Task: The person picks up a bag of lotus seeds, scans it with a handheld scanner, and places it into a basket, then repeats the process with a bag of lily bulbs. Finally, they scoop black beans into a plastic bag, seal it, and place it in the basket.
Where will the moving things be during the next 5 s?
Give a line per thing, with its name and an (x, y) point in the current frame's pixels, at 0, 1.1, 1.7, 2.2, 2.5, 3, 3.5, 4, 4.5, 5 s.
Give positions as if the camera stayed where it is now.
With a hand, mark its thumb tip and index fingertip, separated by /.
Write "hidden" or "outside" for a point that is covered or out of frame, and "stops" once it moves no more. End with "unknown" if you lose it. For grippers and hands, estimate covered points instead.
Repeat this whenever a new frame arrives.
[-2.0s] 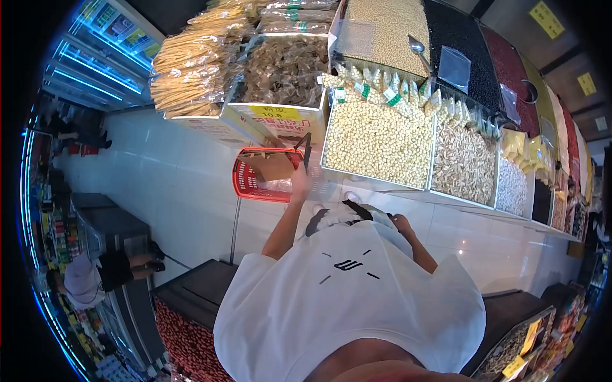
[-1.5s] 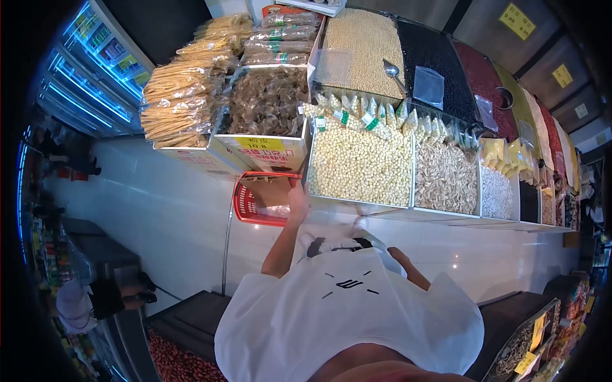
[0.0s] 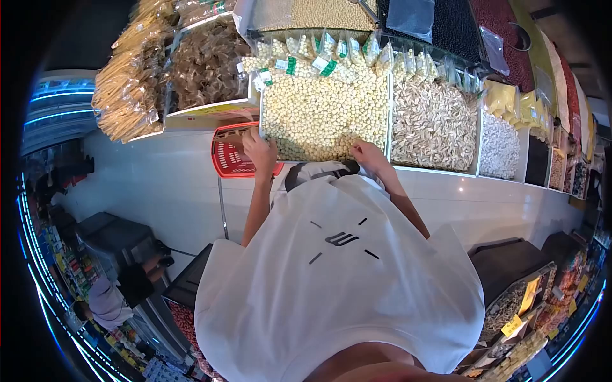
bag of lotus seeds with green label: hidden (360, 115) (358, 175) (321, 226) (292, 246) (293, 247) (292, 242) (298, 240) (301, 240) (294, 237)
black handheld barcode scanner: hidden hidden (410, 223) (381, 230) (372, 232) (361, 234) (391, 203) (434, 195) (383, 191) (364, 225)
left hand: (269, 136)/(254, 127) (351, 80)/(350, 78) (354, 167)/(371, 162) (323, 234)/(328, 221) (291, 245)/(304, 237) (292, 247)/(305, 239) (293, 241)/(303, 233) (298, 238)/(310, 234) (301, 237)/(312, 233) (295, 235)/(304, 228)
right hand: (353, 150)/(355, 151) (358, 141)/(353, 104) (369, 185)/(353, 169) (334, 235)/(324, 221) (366, 234)/(357, 234) (356, 242)/(352, 245) (397, 214)/(391, 217) (415, 227)/(399, 222) (378, 231)/(361, 227) (382, 230)/(373, 233)

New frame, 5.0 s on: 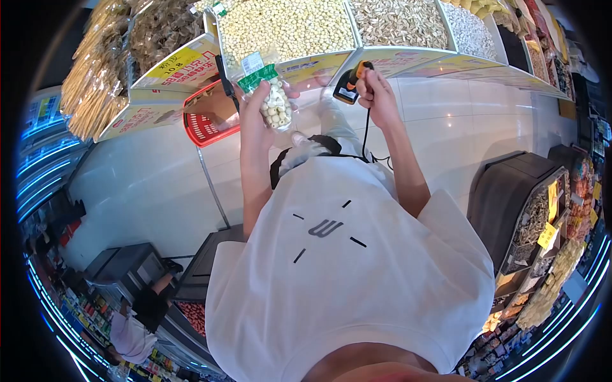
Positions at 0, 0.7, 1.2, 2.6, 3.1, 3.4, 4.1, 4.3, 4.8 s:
bag of lotus seeds with green label: (265, 91) (282, 100) (269, 117) (269, 101) (277, 113) (280, 117) (287, 119) (289, 119) (238, 119)
black handheld barcode scanner: (351, 83) (294, 80) (275, 96) (353, 77) (339, 99) (339, 102) (346, 105) (346, 107) (381, 119)
left hand: (264, 83)/(275, 77) (267, 83)/(295, 71) (253, 106)/(275, 87) (272, 99)/(269, 87) (261, 104)/(274, 100) (268, 103)/(282, 99) (277, 105)/(288, 102) (278, 104)/(289, 102) (236, 115)/(239, 107)
right hand: (371, 70)/(363, 78) (334, 121)/(329, 122) (319, 47)/(322, 55) (342, 95)/(341, 91) (341, 127)/(337, 115) (342, 129)/(338, 116) (349, 132)/(346, 122) (348, 134)/(344, 121) (380, 127)/(384, 126)

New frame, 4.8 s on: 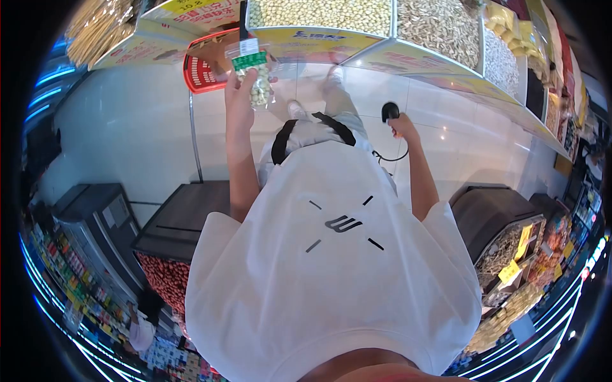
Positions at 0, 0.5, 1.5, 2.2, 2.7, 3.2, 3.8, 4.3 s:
red shopping basket: (214, 62) (214, 62) (214, 62) (208, 55) (204, 56) (218, 42) (238, 61) (228, 53)
bag of lotus seeds with green label: (253, 73) (243, 92) (221, 78) (240, 63) (237, 54) hidden hidden hidden
black handheld barcode scanner: (391, 115) hidden hidden (343, 108) stops
left hand: (253, 69)/(258, 60) (231, 91)/(241, 83) (232, 78)/(227, 78) (247, 66)/(249, 66) (255, 76)/(258, 79) (252, 66)/(248, 59) (242, 31)/(242, 34) (245, 34)/(245, 37)
right hand: (389, 122)/(393, 123) (362, 87)/(363, 90) (239, 62)/(237, 62) (235, 48)/(229, 50) (232, 47)/(227, 49) (222, 41)/(221, 39) (416, 179)/(413, 179) (365, 120)/(366, 122)

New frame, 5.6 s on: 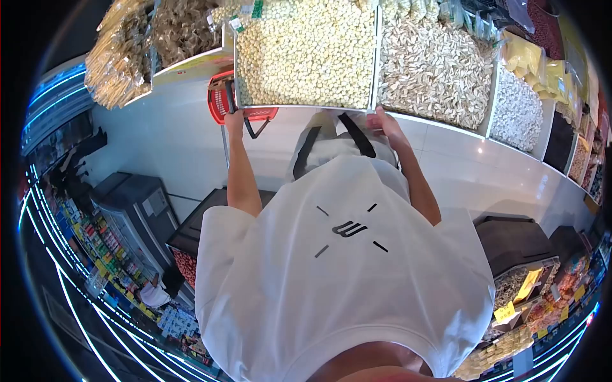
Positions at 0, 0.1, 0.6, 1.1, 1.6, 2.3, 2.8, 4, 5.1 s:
black handheld barcode scanner: (341, 160) (341, 160) (341, 160) (341, 160) hidden hidden hidden hidden (391, 141)
bag of lily bulbs with green label: hidden hidden hidden hidden (466, 22) (305, 23) (306, 36) (322, 46) (373, 86)
left hand: (241, 107)/(242, 108) (241, 109)/(242, 109) (237, 88)/(235, 92) (237, 86)/(236, 89) (235, 88)/(236, 91) (314, 31)/(322, 13) (283, 25)/(300, 18) (326, 74)/(305, 39) (373, 92)/(377, 74)
right hand: (379, 107)/(368, 117) (379, 107)/(368, 119) (379, 110)/(372, 119) (419, 56)/(421, 59) (459, 20)/(464, 23) outside/(327, 8) (307, 52)/(320, 20) (323, 90)/(339, 57) (396, 152)/(402, 156)

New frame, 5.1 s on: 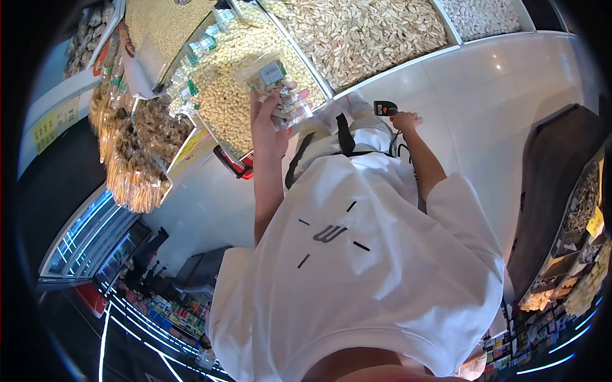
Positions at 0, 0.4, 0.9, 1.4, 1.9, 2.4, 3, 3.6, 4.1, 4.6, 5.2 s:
black handheld barcode scanner: (387, 110) (414, 106) (526, 69) (364, 5) (327, 68) (318, 67) (344, 84) (405, 119) (358, 123) stops
bag of lily bulbs with green label: (274, 90) (281, 88) (291, 78) (253, 95) (219, 102) (217, 97) (227, 97) (252, 137) (234, 199) (244, 213) (259, 156)
left hand: (274, 95)/(274, 77) (277, 93)/(279, 76) (286, 83)/(287, 66) (259, 105)/(244, 81) (241, 104)/(214, 98) (239, 99)/(211, 91) (242, 105)/(218, 96) (246, 130)/(248, 122) (228, 198)/(228, 190) (253, 212)/(257, 210) (272, 151)/(272, 151)
right hand: (394, 118)/(403, 118) (422, 120)/(419, 117) (511, 131)/(513, 91) (334, 72)/(327, 51) (279, 135)/(279, 125) (271, 129)/(273, 120) (318, 129)/(313, 115) (401, 117)/(408, 111) (252, 201)/(252, 192) (234, 197)/(227, 193) (239, 177)/(239, 176)

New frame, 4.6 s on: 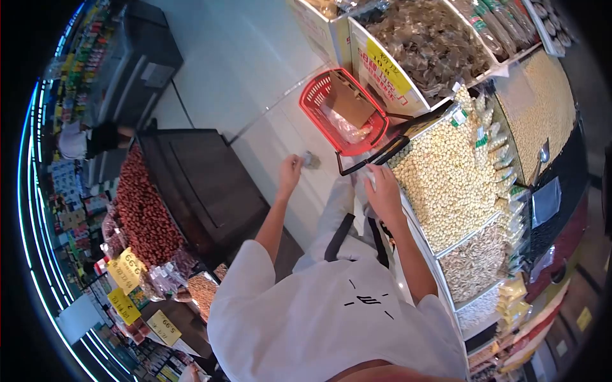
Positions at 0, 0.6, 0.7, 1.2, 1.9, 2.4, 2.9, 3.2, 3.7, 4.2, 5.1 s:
red shopping basket: (344, 112) (334, 108) (334, 109) (334, 100) (375, 123) (379, 138) (386, 137) (393, 131) (438, 146) stops
bag of lily bulbs with green label: (309, 159) (341, 129) (344, 137) (351, 127) hidden hidden hidden hidden hidden hidden hidden
metal scoop: (543, 156) (543, 156) (543, 156) (543, 156) (543, 156) (543, 156) (545, 157) (541, 151) (555, 162) (558, 158) (563, 163)
empty clear plastic bag: hidden hidden hidden hidden hidden (519, 94) (519, 94) (519, 94) (525, 95) (517, 86) (545, 125)
left hand: (301, 160)/(301, 163) (342, 139)/(342, 138) (347, 148)/(348, 148) (332, 151)/(331, 154) (407, 161)/(397, 152) (401, 160)/(388, 146) (401, 160)/(392, 149) (403, 159)/(393, 144) (527, 131)/(534, 115) (522, 109)/(522, 103) (553, 138)/(563, 132)
right hand: (364, 183)/(368, 169) (364, 158)/(364, 157) (364, 158)/(363, 157) (361, 151)/(361, 150) (390, 231)/(390, 230) (489, 234)/(486, 232) (533, 183)/(537, 182) (531, 175)/(532, 175) (559, 179)/(555, 184) (553, 183)/(548, 184) (555, 191)/(549, 185)

